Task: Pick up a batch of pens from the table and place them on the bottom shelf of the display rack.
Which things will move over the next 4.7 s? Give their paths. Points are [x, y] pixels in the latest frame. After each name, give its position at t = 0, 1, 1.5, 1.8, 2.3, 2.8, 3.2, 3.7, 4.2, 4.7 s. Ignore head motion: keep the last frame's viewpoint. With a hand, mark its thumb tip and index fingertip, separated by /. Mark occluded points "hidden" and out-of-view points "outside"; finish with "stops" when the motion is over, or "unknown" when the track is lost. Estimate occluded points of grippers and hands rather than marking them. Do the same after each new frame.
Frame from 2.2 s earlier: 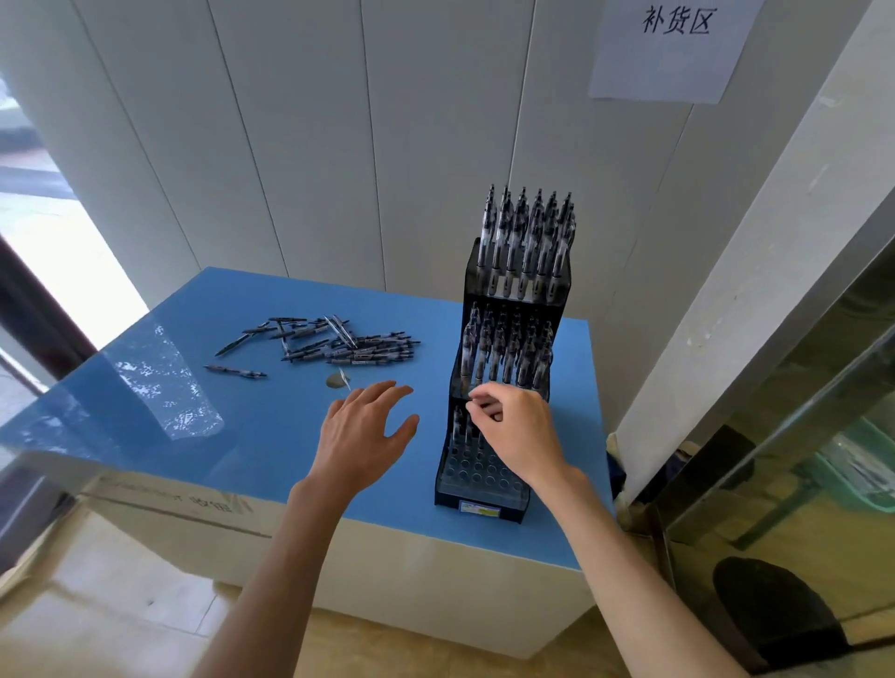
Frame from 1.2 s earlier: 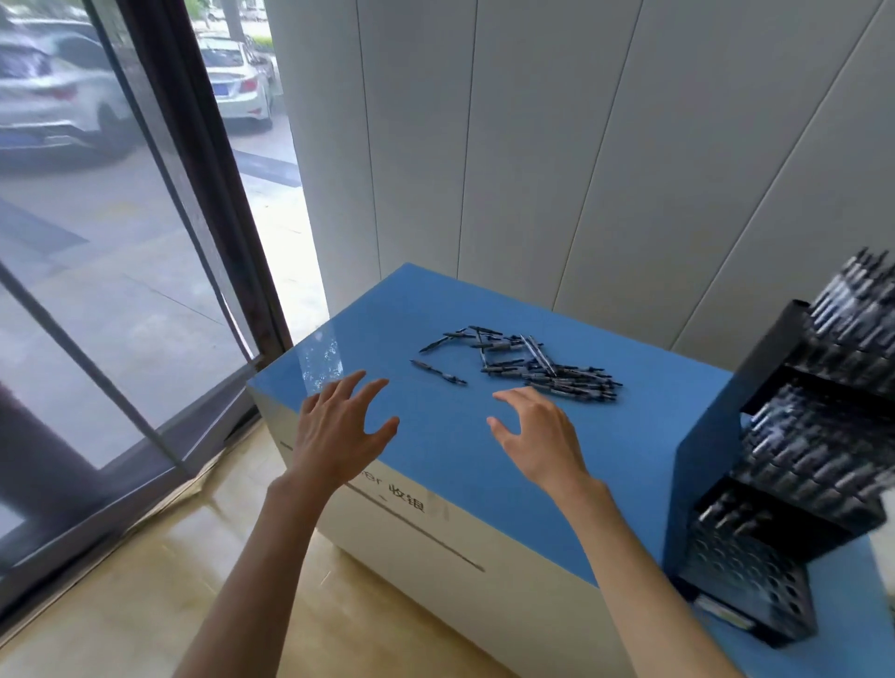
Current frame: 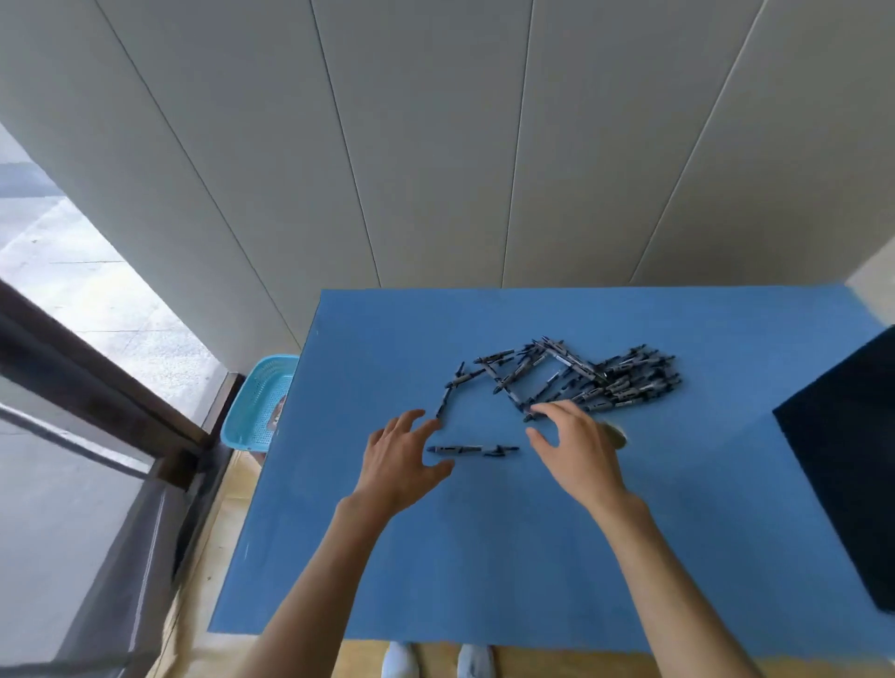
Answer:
bunch of black pens: [475, 398] [451, 402] [441, 401] [420, 397] [485, 383] [483, 414] [459, 421] [455, 382] [449, 410] [360, 404]
left hand: [453, 457]/[442, 418] [445, 408]/[439, 411] [422, 410]/[418, 406] [399, 403]/[398, 403] [481, 394]/[484, 376] [489, 418]/[479, 414] [440, 426]/[445, 435] [479, 392]/[438, 390] [440, 419]/[429, 418] [370, 395]/[364, 408]
right hand: [531, 429]/[535, 409] [559, 451]/[565, 441] [566, 451]/[572, 440] [563, 448]/[567, 438] [578, 446]/[580, 436] [587, 452]/[588, 442] [580, 451]/[580, 443] [579, 445]/[579, 437] [543, 431]/[541, 424] [457, 433]/[457, 424]

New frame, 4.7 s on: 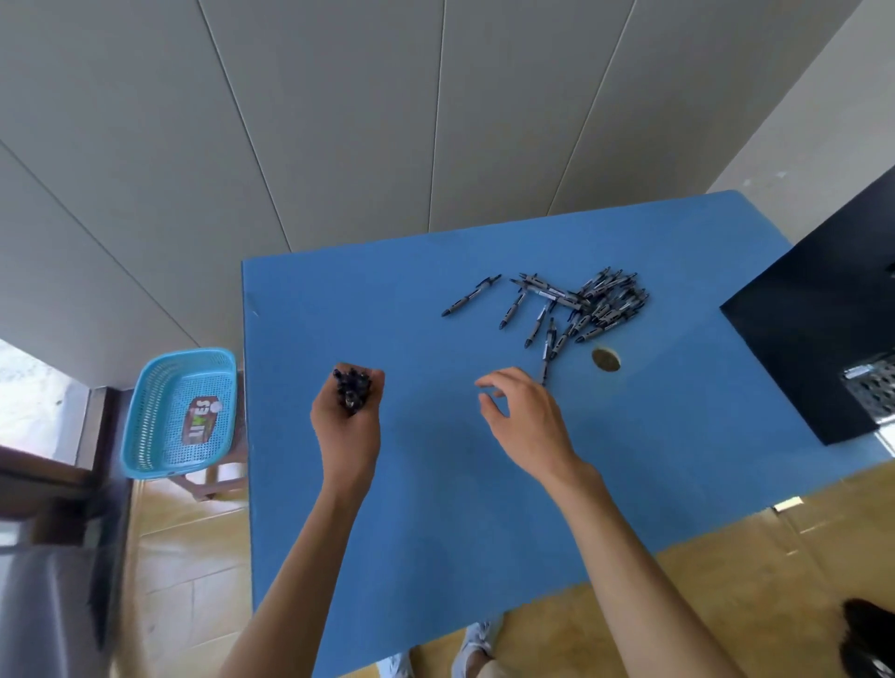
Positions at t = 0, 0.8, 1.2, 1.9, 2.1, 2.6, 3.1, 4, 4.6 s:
bunch of black pens: [352, 390] [511, 387] [782, 438] outside outside outside outside outside outside
left hand: [378, 377]/[373, 394] [539, 402]/[525, 428] [811, 462]/[789, 483] outside outside outside outside outside outside
right hand: [485, 394]/[478, 385] [658, 436]/[651, 420] outside outside outside outside outside outside outside

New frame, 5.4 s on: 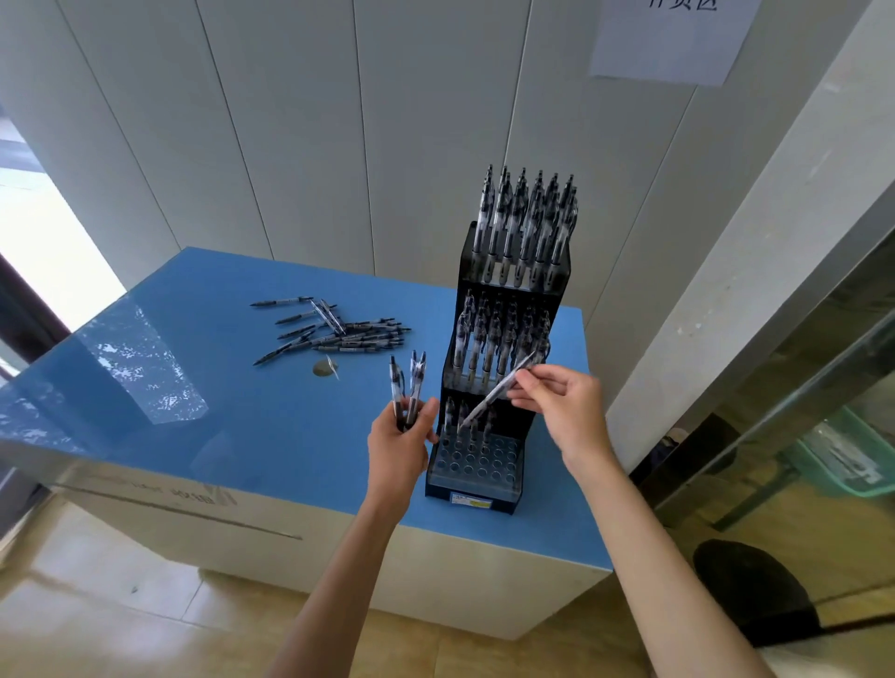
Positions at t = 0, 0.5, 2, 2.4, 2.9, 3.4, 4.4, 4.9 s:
bunch of black pens: [406, 398] [400, 387] [453, 400] [409, 397] [408, 404] [408, 413] hidden hidden
black gel pen: [498, 390] [517, 412] hidden [504, 426] [504, 426] [504, 426] hidden hidden
black gel pen: hidden hidden [491, 397] [530, 401] [527, 421] [519, 434] hidden hidden
black gel pen: hidden hidden hidden [418, 384] [418, 393] [421, 400] [458, 401] [449, 419]
black gel pen: hidden hidden hidden [401, 390] [401, 399] [400, 406] [376, 405] [360, 396]
left hand: [432, 399]/[425, 425] [408, 391]/[425, 400] [469, 409]/[473, 431] [414, 403]/[431, 411] [410, 412]/[426, 422] [410, 419]/[426, 430] [384, 414]/[400, 428] [366, 408]/[379, 419]
right hand: [520, 378]/[519, 375] [526, 402]/[528, 392] [507, 389]/[504, 385] [554, 386]/[553, 381] [536, 412]/[538, 405] [526, 427]/[529, 436] [480, 385]/[480, 380] [460, 407]/[460, 400]

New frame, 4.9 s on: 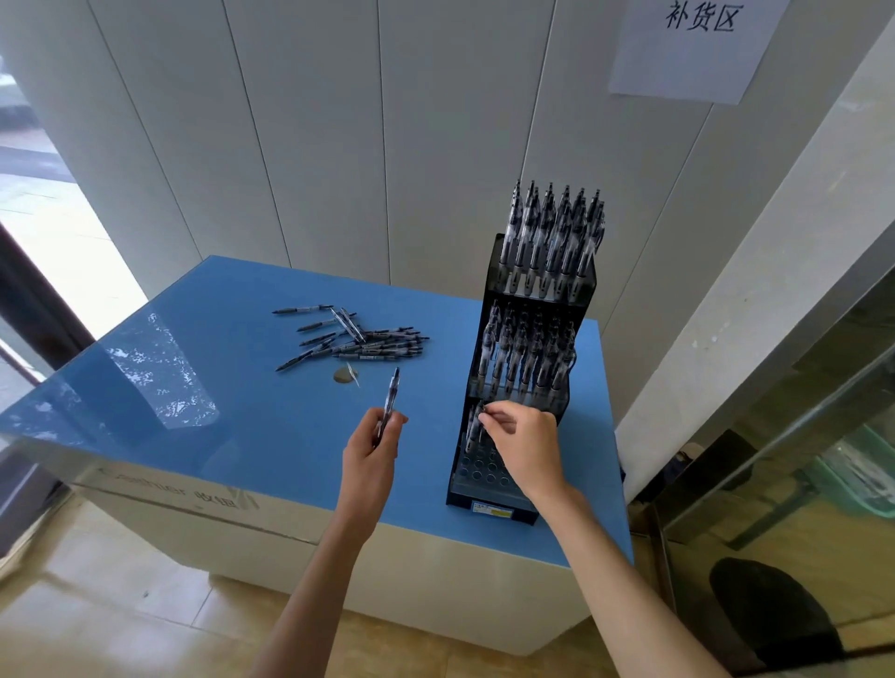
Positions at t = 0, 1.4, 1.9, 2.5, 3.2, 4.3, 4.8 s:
black gel pen: [389, 403] [492, 421] [488, 431] [486, 437] hidden hidden hidden
left hand: [394, 414]/[406, 425] [452, 429]/[447, 404] [436, 419]/[429, 393] [425, 416]/[413, 390] [189, 427]/[156, 394] outside [38, 262]/[54, 258]
right hand: [484, 415]/[485, 408] [511, 399]/[508, 396] [496, 417]/[493, 410] [491, 421]/[489, 408] [295, 400]/[292, 368] [65, 331]/[74, 315] [177, 298]/[191, 288]

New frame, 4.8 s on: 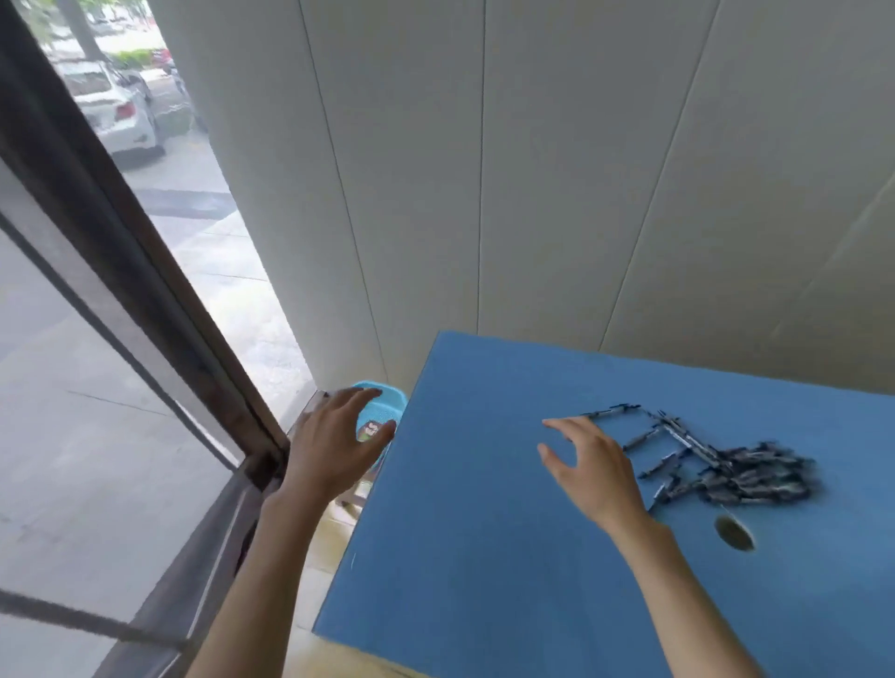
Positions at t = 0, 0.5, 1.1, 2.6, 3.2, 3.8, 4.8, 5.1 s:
bunch of black pens: [660, 445] [660, 445] [617, 411] [675, 431] [628, 420] [643, 457] [524, 439] [489, 482]
left hand: [392, 419]/[380, 395] [544, 393]/[541, 373] [605, 410]/[600, 413] [675, 443]/[652, 440] [616, 438]/[613, 434] [639, 470]/[622, 468] [545, 455]/[520, 465] [517, 479]/[493, 490]
right hand: [543, 447]/[544, 425] [652, 462]/[666, 448] [724, 530]/[735, 512] [757, 556]/[760, 542] [725, 543]/[726, 528] [732, 564]/[731, 548] [611, 508]/[608, 493] [585, 529]/[581, 514]

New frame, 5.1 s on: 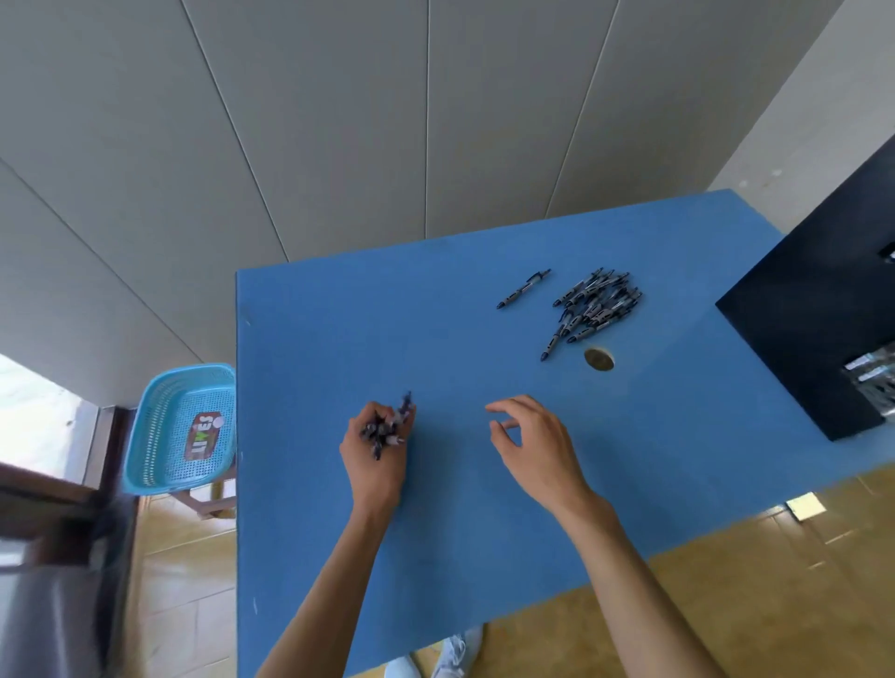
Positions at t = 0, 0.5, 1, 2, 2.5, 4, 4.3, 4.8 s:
bunch of black pens: [383, 429] [413, 403] [622, 432] outside outside outside outside outside
left hand: [411, 409]/[391, 435] [439, 396]/[429, 433] [658, 425]/[644, 450] outside outside outside outside outside
right hand: [495, 423]/[485, 410] [586, 441]/[576, 423] [879, 532]/[861, 501] outside outside outside outside outside

